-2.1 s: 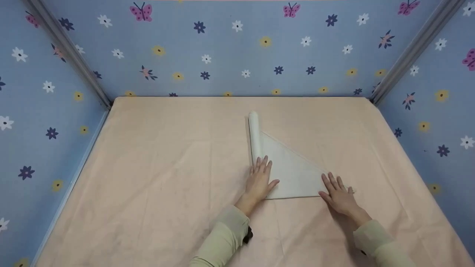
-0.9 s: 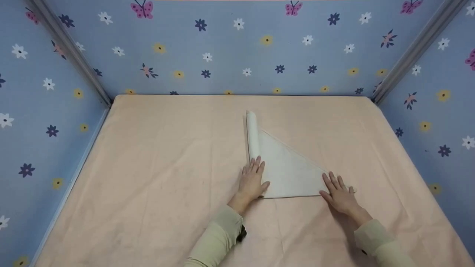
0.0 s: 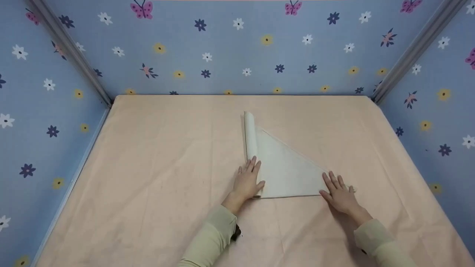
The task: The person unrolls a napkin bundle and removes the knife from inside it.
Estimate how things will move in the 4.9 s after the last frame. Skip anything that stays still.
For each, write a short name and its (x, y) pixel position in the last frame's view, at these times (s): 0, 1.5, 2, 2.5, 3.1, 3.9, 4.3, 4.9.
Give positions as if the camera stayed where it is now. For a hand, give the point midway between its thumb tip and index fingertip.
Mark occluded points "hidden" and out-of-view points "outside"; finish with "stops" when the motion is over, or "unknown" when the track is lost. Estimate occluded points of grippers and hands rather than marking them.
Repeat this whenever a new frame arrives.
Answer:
left hand: (257, 168) (248, 168) (245, 168) (241, 168) (238, 168) (243, 169) (247, 169) (250, 168)

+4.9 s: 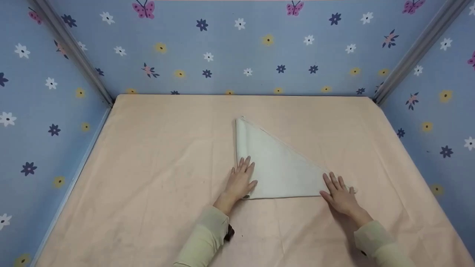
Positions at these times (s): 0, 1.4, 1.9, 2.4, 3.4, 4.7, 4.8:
left hand: (250, 168) (244, 170) (241, 169) (238, 169) unknown

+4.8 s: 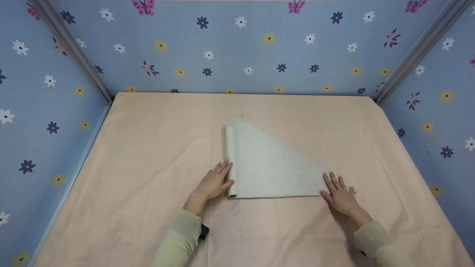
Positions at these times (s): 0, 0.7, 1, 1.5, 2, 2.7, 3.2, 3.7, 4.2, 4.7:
left hand: (228, 169) (232, 168) (234, 167) (237, 167) (237, 168) (234, 169) unknown

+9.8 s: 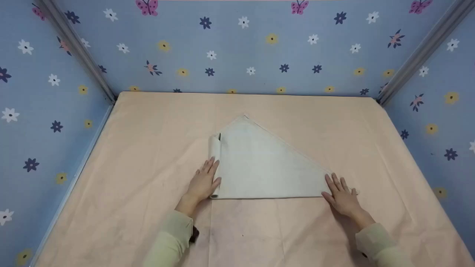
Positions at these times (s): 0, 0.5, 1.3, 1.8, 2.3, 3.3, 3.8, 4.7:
dark knife: (220, 137) (218, 138) (214, 139) stops
left hand: (215, 166) (211, 165) (205, 166) (202, 167) (203, 167) (213, 167) (213, 169) (210, 170)

